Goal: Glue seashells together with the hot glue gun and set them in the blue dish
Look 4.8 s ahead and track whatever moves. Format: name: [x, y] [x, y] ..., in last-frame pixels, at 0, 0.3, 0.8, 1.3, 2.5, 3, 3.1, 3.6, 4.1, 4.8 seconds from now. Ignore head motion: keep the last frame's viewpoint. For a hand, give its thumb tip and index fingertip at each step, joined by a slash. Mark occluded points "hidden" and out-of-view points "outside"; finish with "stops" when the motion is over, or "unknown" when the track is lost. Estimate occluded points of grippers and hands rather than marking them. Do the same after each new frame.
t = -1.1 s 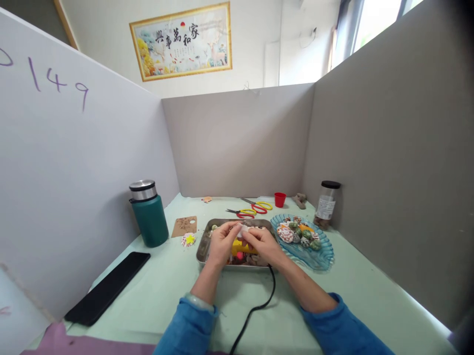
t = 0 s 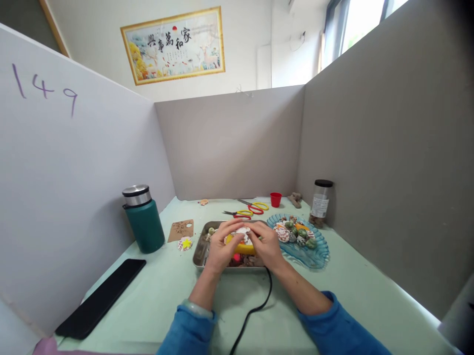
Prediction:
left hand: [242, 234]/[243, 225] [234, 227]/[236, 229] [236, 228]/[238, 232] [241, 237]/[243, 233] [237, 230]/[238, 233] [237, 229]/[237, 234] [237, 230]/[236, 236] [236, 229]/[235, 235] [238, 231]/[236, 237] [233, 226]/[236, 227]
right hand: [248, 230]/[240, 226] [243, 233]/[241, 236] [244, 232]/[246, 241] [247, 230]/[254, 241] [245, 228]/[245, 236] [242, 233]/[244, 239] [243, 233]/[244, 240] [243, 232]/[245, 239] [244, 228]/[247, 236] [245, 232]/[239, 229]

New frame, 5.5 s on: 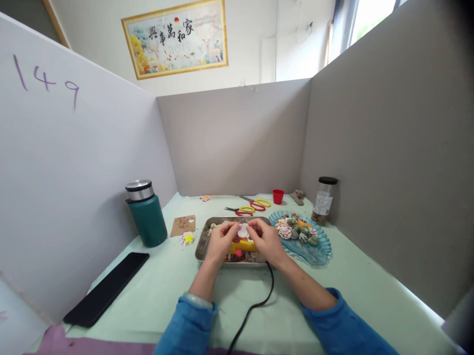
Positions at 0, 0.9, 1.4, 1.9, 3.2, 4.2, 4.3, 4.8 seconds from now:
yellow hot glue gun: [243, 247] [238, 244] [263, 204] [251, 217] [245, 224] stops
white seashell piece: [243, 231] [227, 221] [223, 221] stops
left hand: [240, 225]/[242, 227] [227, 217]/[225, 218] [225, 217]/[220, 217] [229, 219]/[225, 222] [225, 218]/[226, 222] stops
right hand: [248, 228]/[247, 230] [242, 250]/[243, 239] [257, 214]/[256, 217] [246, 228]/[243, 228] [241, 234]/[244, 249] [240, 234]/[244, 250] [240, 234]/[244, 250] [239, 235]/[242, 246]

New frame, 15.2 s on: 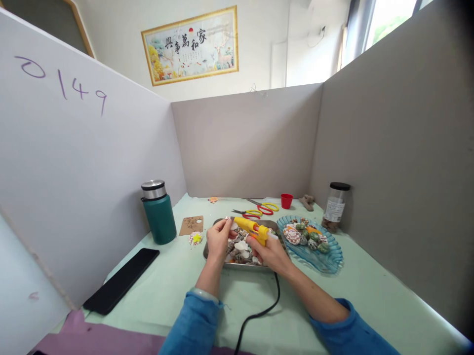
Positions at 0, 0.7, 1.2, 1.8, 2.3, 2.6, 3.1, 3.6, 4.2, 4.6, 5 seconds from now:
yellow hot glue gun: [252, 228] [252, 228] [252, 228] [253, 228] [254, 227] [253, 227] [252, 228] [251, 229] [255, 226] [248, 244] [248, 249]
white seashell piece: [232, 224] [232, 224] [231, 224] [232, 224] [233, 223] [234, 223] [232, 224] [232, 225] [228, 222] [233, 223] [247, 228]
left hand: [232, 219]/[234, 222] [231, 219]/[233, 223] [230, 218]/[232, 221] [231, 218]/[232, 222] [232, 219]/[233, 223] [233, 220]/[234, 224] [232, 219]/[233, 223] [231, 220]/[233, 224] [227, 217]/[228, 220] [233, 219]/[233, 221] [248, 227]/[247, 226]

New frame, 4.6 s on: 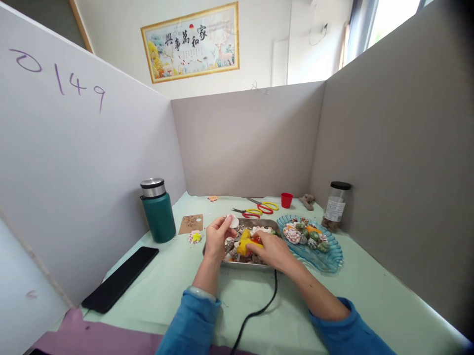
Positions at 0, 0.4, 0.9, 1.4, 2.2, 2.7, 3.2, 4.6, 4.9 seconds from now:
white seashell piece: [233, 222] [247, 227] [252, 229] [252, 232] stops
left hand: [233, 217]/[233, 220] [248, 226]/[247, 225] [248, 226]/[248, 228] [249, 228]/[248, 231] [247, 225]/[249, 232] [248, 225]/[250, 233] [248, 225]/[250, 232] [250, 228]/[248, 228] [249, 228]/[248, 228]
right hand: [250, 243]/[254, 238] [251, 230]/[252, 236] [257, 229]/[257, 233] [257, 229]/[259, 236] [255, 232]/[259, 243] stops

